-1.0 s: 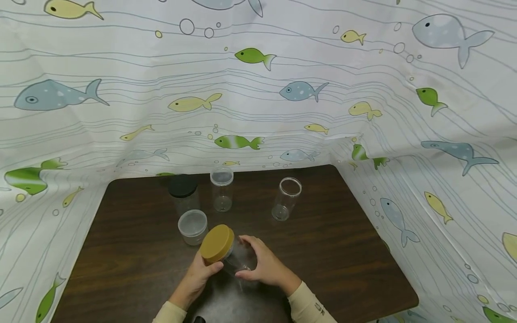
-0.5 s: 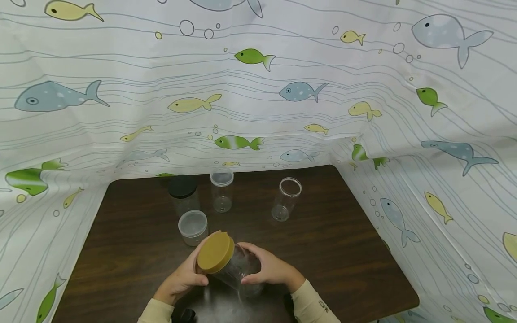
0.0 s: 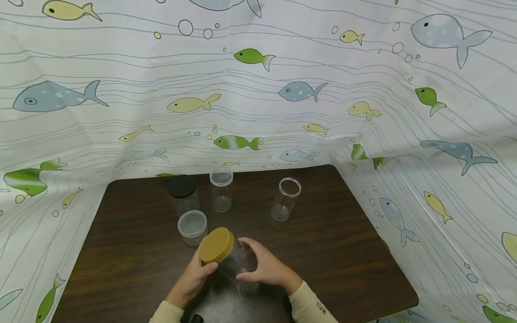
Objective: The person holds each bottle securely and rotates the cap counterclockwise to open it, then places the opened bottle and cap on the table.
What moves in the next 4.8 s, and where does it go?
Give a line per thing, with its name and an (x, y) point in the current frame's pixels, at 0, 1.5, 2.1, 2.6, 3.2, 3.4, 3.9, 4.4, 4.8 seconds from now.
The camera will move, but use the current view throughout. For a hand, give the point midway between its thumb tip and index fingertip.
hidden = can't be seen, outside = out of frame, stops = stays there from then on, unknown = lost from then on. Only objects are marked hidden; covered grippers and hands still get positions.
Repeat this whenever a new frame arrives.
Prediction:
large clear plastic jar: (238, 263) (235, 269) (233, 258) (230, 256) stops
mustard yellow lid: hidden (214, 252) (215, 243) (210, 240) (207, 240) (212, 238) stops

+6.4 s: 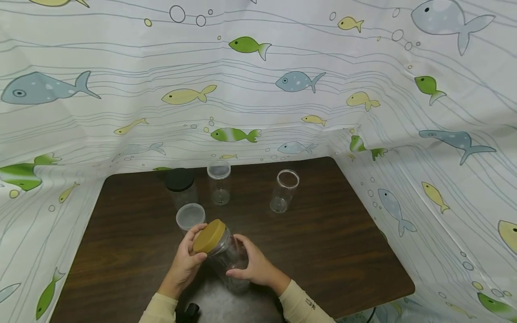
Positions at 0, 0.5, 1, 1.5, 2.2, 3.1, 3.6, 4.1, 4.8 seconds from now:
large clear plastic jar: (228, 259) (226, 258) (228, 255) (231, 253) (230, 255) (239, 245) (246, 234) (250, 228) (255, 217)
mustard yellow lid: (209, 236) (197, 233) (190, 233) (188, 235) (185, 234) (187, 233) (191, 238) (193, 240) (199, 244)
left hand: (202, 239) (192, 232) (184, 233) (183, 233) (180, 232) (182, 231) (184, 236) (186, 239) (194, 244)
right hand: (226, 255) (224, 256) (226, 253) (229, 252) (228, 253) (238, 243) (245, 233) (248, 228) (253, 219)

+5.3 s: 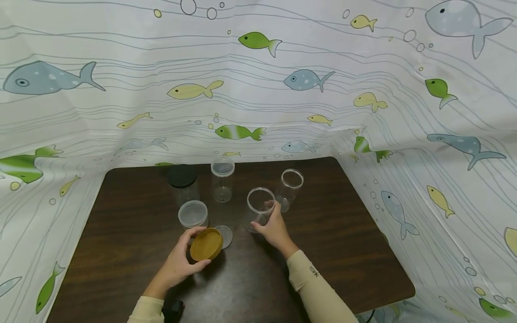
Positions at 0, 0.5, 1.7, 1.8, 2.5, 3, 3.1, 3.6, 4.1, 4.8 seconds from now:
mustard yellow lid: (206, 245) (214, 248) (250, 258) stops
left hand: (202, 246) (212, 249) (247, 263) (248, 264) (250, 259) (214, 239) (204, 235) (178, 221) (185, 220) (186, 222)

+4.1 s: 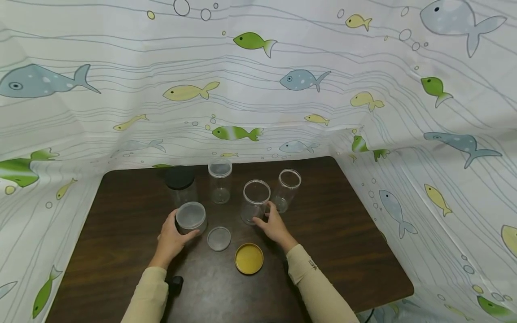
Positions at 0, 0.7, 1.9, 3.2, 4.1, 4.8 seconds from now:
short clear plastic jar: (191, 223) (191, 225) (228, 239) (226, 240) stops
translucent white screw lid: (191, 214) (192, 215) (232, 228) (229, 230) (231, 235) (228, 234)
left hand: (182, 221) (183, 223) (221, 235) (220, 237) (224, 242) (219, 240)
right hand: (257, 210) (258, 214) (231, 228) (227, 228) (223, 235) (218, 236)

